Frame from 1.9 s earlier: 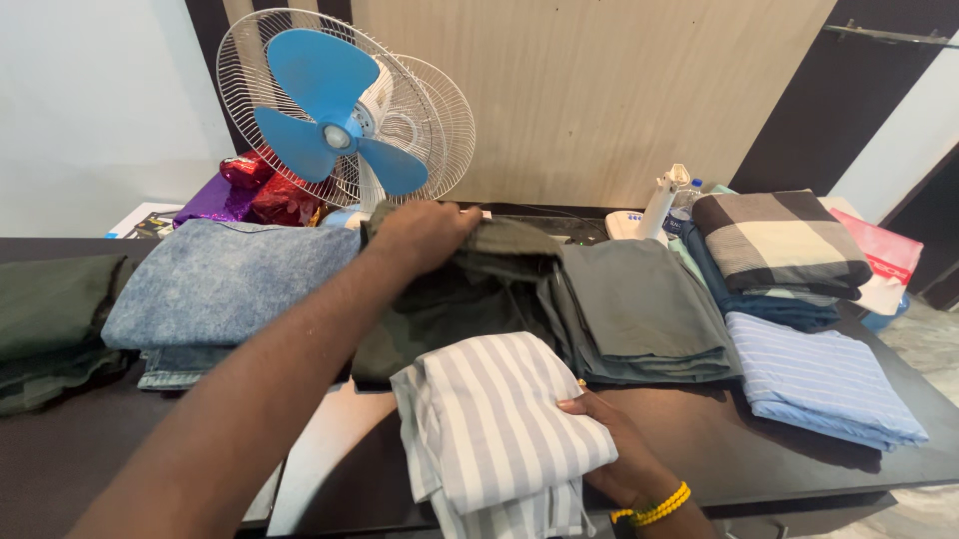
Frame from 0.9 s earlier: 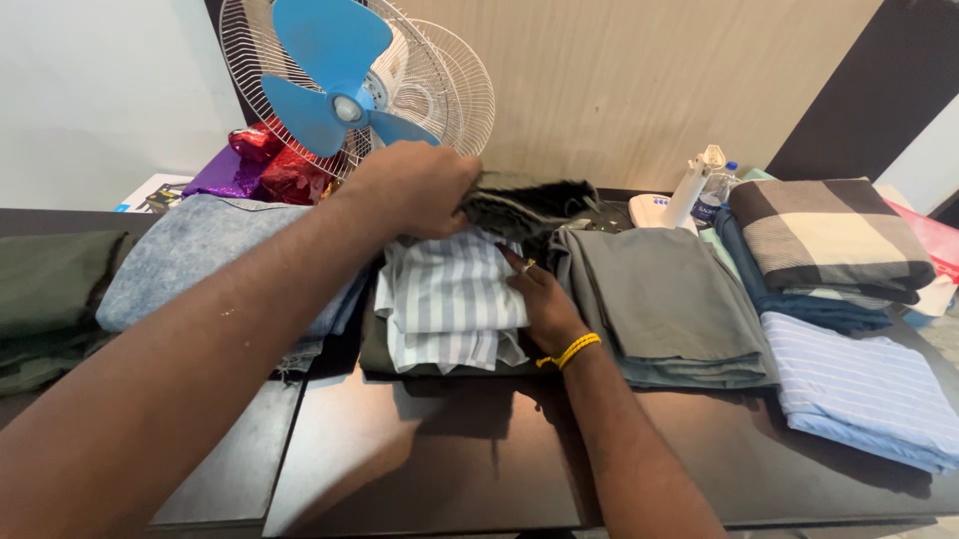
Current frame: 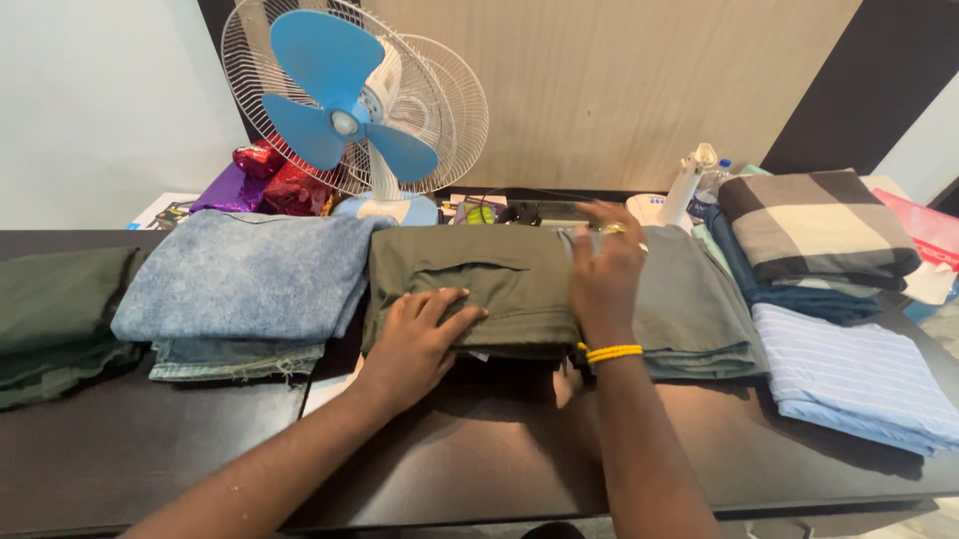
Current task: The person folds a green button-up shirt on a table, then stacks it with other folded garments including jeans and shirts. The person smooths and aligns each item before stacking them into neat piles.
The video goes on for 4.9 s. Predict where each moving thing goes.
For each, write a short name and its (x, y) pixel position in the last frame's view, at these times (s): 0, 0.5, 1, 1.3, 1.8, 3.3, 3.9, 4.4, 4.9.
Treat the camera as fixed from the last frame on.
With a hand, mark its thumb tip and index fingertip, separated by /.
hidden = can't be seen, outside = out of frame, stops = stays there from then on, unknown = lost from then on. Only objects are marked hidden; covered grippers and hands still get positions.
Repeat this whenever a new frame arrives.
light blue striped shirt: (854, 377) (854, 377) (854, 377) (825, 358) (875, 392) (224, 339) (445, 318) (825, 336) (845, 367)
grey folded trousers: (677, 302) (677, 302) (677, 302) (677, 302) (677, 302) (677, 302) (677, 302) (677, 302) (660, 291)
left hand: (454, 352)/(481, 307) (441, 361)/(457, 315) (619, 349)/(613, 337) (771, 371)/(763, 377) (811, 391)/(799, 357) (180, 333)/(197, 318) (265, 271)/(338, 272) (629, 375)/(672, 307) (627, 366)/(669, 325)
right hand: (574, 231)/(571, 215) (452, 298)/(471, 255) (680, 303)/(691, 277) (881, 348)/(923, 345) (931, 398)/(895, 403) (261, 372)/(274, 333) (500, 351)/(494, 306) (834, 380)/(823, 351) (853, 412)/(848, 387)

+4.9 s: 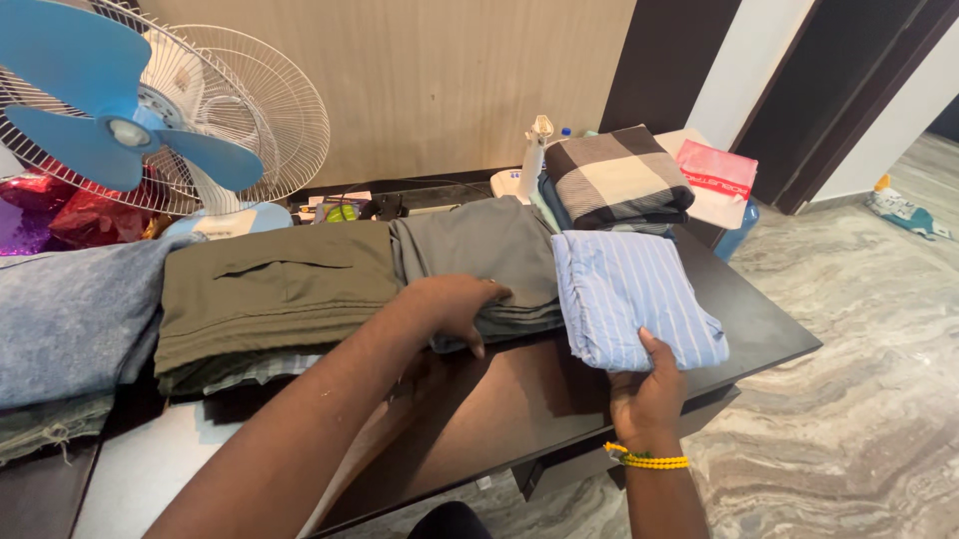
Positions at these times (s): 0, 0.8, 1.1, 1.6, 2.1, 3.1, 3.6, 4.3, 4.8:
light blue striped shirt: (637, 299) (640, 300) (563, 323) (467, 250) (442, 307) (495, 252) (508, 273) hidden hidden
grey folded trousers: (479, 262) (483, 259) (475, 232) (498, 188) (482, 248) (479, 239) (488, 250) (479, 264) (479, 264)
left hand: (474, 338)/(509, 291) (469, 277)/(501, 261) (451, 179)/(476, 159) (473, 131)/(480, 120) (496, 294)/(500, 241) (473, 277)/(472, 220) (487, 283)/(489, 236) (474, 311)/(513, 274) (499, 322)/(465, 282)
right hand: (649, 336)/(649, 316) (660, 342)/(644, 310) (606, 345)/(581, 325) (482, 271)/(490, 266) (508, 275)/(499, 291) (543, 251)/(545, 242) (548, 275)/(558, 253) (576, 245)/(578, 226) (515, 269)/(520, 240)

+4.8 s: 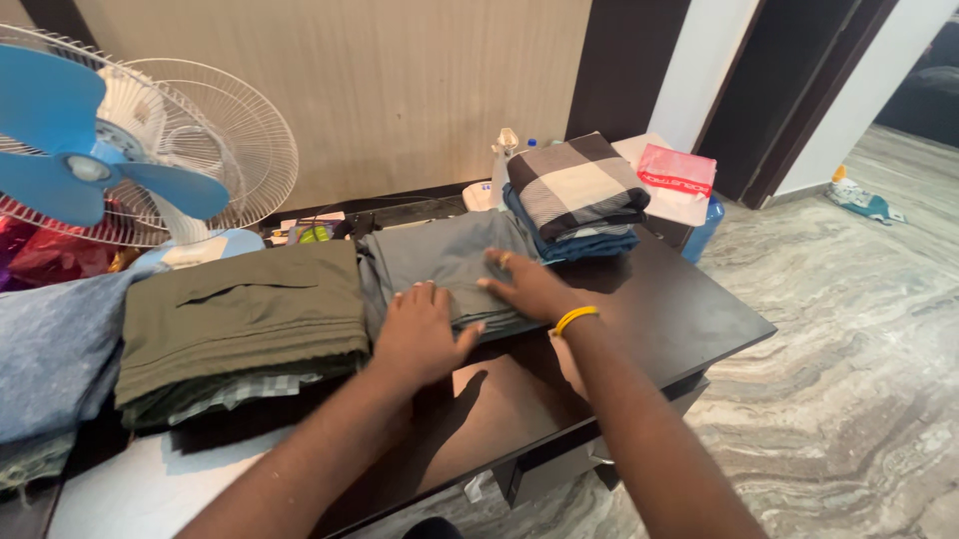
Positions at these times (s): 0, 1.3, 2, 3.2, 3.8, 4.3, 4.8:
black and cream checked shirt: (577, 186) (589, 159) (460, 237) outside outside outside outside
left hand: (475, 329)/(439, 292) (563, 177)/(564, 170) (401, 225)/(421, 228) outside outside outside outside
right hand: (488, 275)/(492, 246) (667, 170)/(657, 175) (509, 205)/(485, 217) outside outside outside outside

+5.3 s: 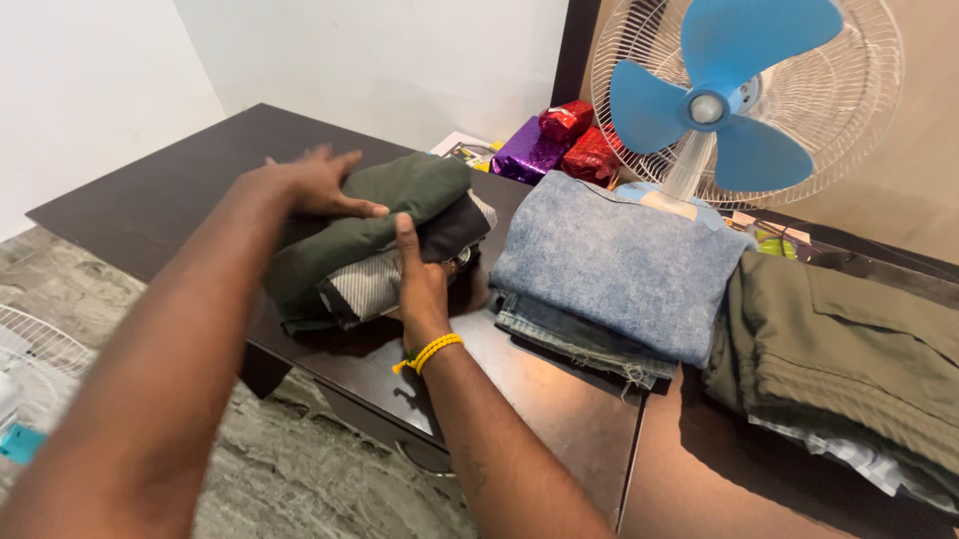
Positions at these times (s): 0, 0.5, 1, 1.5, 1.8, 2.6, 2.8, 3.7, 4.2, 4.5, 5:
black and cream checked shirt: (408, 266) (417, 287) (448, 255) (574, 232) (591, 246) (579, 249) (581, 256) (517, 252) (521, 238) stops
dark green folded garment: (372, 228) (343, 250) (339, 243) (590, 149) (592, 184) (587, 188) (591, 190) (525, 186) (526, 175) stops
light blue acid-wash jeans: (617, 274) (617, 274) (617, 274) (617, 274) (617, 274) (617, 274) (551, 313) (501, 309) (513, 300) stops
left hand: (383, 220)/(356, 152) (316, 182)/(314, 216) (259, 175)/(300, 181) (440, 97)/(520, 134) (552, 182)/(534, 176) (542, 189)/(509, 204) (542, 199)/(503, 218) (475, 183)/(434, 155) outside outside outside/(950, 417)
right hand: (405, 229)/(412, 243) (416, 254)/(401, 249) (427, 243)/(434, 230) (648, 203)/(612, 201) (619, 223)/(616, 236) (628, 313)/(739, 300) (608, 327)/(741, 269) (598, 343)/(660, 268) outside outside outside

